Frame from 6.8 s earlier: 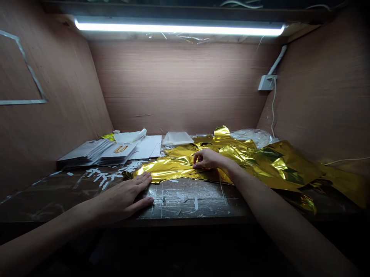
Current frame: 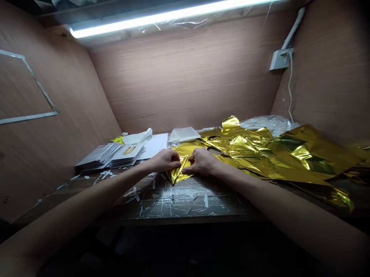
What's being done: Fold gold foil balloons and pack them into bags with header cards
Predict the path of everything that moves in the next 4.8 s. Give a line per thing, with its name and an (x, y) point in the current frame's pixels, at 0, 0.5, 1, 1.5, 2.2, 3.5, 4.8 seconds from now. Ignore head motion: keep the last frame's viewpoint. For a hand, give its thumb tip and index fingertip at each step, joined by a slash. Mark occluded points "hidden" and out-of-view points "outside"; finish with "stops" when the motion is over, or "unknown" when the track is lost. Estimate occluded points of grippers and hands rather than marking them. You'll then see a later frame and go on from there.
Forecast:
gold foil balloon: (180, 168) (183, 169) (186, 167) (182, 167) (176, 170) (173, 172) (181, 154)
left hand: (181, 164)/(179, 164) (182, 165)/(182, 171) (181, 174)/(186, 171) unknown
right hand: (183, 172)/(195, 169) (182, 172)/(192, 170) (183, 160)/(187, 148) (182, 155)/(177, 147) (165, 160)/(170, 165) (174, 166)/(166, 166) (189, 153)/(183, 153)

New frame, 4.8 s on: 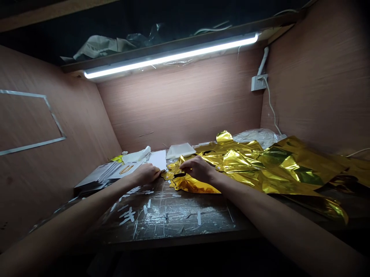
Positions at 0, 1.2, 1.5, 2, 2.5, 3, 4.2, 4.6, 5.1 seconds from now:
gold foil balloon: (176, 171) (177, 195) (177, 194) (172, 197) (174, 196) (174, 196) (178, 198) stops
white folding header card: (157, 161) (160, 175) (161, 180) (163, 181) (165, 178) (164, 178) (166, 182) (171, 185) (169, 183)
right hand: (184, 169)/(178, 170) (184, 196)/(175, 195) (185, 197)/(173, 194) (182, 198)/(168, 200) (180, 199)/(172, 201) (181, 202)/(172, 201) (185, 204)/(171, 200) (178, 177)/(172, 167) (178, 178)/(175, 176)

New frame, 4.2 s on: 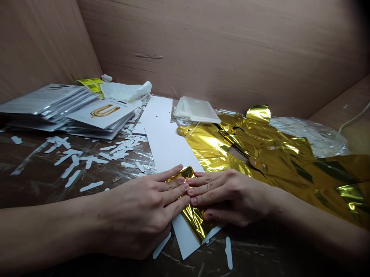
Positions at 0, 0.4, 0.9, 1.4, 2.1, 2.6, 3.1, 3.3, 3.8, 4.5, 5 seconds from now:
white folding header card: (175, 163) (177, 164) (177, 163) (196, 204) (189, 196) (189, 195) (191, 203) (191, 202) (198, 152) (198, 164) (221, 155)
left hand: (175, 219)/(198, 203) (168, 242)/(196, 211) (168, 248)/(196, 213) (167, 248)/(187, 236) (165, 173)/(157, 174) (144, 141)/(147, 139) (186, 180)/(167, 168) (192, 184)/(168, 180) (181, 129)/(179, 134) (171, 152)/(170, 151) (170, 159)/(181, 161)
right hand: (208, 222)/(186, 210) (193, 156)/(184, 136) (193, 159)/(189, 155) (204, 166)/(197, 172) (196, 190)/(178, 154) (194, 190)/(190, 165) (193, 189)/(190, 166) (194, 189)/(193, 167) (215, 168)/(205, 149) (218, 172)/(224, 172) (249, 171)/(241, 160)

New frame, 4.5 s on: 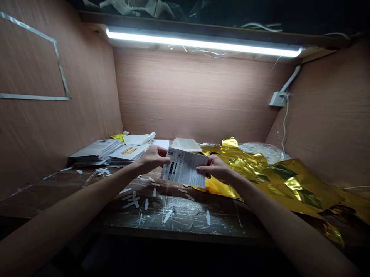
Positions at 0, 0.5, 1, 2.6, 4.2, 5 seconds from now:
white folding header card: (185, 168) (193, 159) (194, 162) (208, 150) (196, 157) (201, 155)
left hand: (171, 163)/(171, 163) (171, 162)/(176, 167) (176, 158)/(182, 154) (183, 133)/(181, 135) unknown
right hand: (195, 170)/(201, 173) (205, 164)/(206, 163) (206, 165)/(212, 167) (212, 155)/(214, 156) (204, 158)/(207, 161) (204, 156)/(204, 158)

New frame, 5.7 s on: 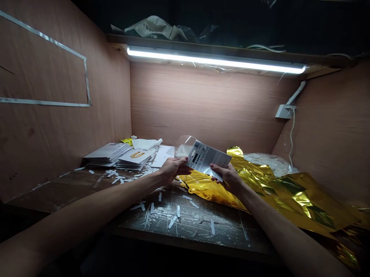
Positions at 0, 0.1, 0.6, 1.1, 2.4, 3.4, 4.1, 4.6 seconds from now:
white folding header card: (209, 160) (208, 160) (195, 159) (190, 157) (191, 160) (174, 148) (179, 156) (180, 157)
clear plastic bag: (197, 155) (196, 155) (194, 158) (190, 157) (191, 160) (175, 149) (180, 160) (182, 159)
thin white straw: hidden hidden hidden hidden hidden hidden (205, 152) (213, 138)
left hand: (187, 158)/(191, 163) (188, 159)/(190, 163) (183, 152)/(184, 150) (189, 156)/(190, 156) (176, 152)/(177, 152) (181, 152)/(182, 150) (177, 154)/(179, 155) (180, 157)/(183, 156)
right hand: (209, 165)/(211, 165) (209, 166)/(212, 164) (205, 166)/(204, 170) (204, 164)/(204, 169) (204, 165)/(205, 170) (186, 154)/(189, 161) (209, 152)/(208, 153) (212, 136)/(212, 133)

